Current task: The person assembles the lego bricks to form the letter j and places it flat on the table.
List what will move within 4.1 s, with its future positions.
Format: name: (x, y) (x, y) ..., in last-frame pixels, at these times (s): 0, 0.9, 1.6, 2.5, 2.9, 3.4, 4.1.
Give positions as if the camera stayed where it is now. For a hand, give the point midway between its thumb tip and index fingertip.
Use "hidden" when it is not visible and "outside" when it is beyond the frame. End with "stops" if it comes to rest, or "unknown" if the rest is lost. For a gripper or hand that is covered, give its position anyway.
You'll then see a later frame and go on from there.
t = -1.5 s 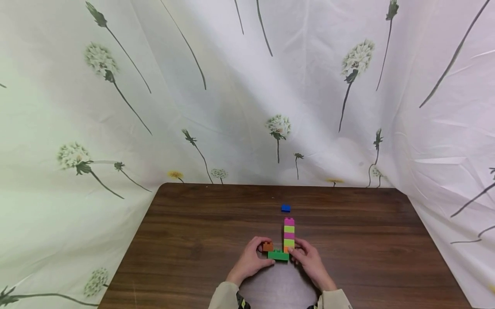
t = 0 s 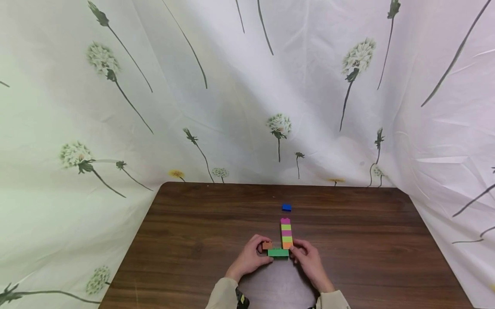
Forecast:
right hand: (280, 243) (281, 241) (287, 213) (278, 204) stops

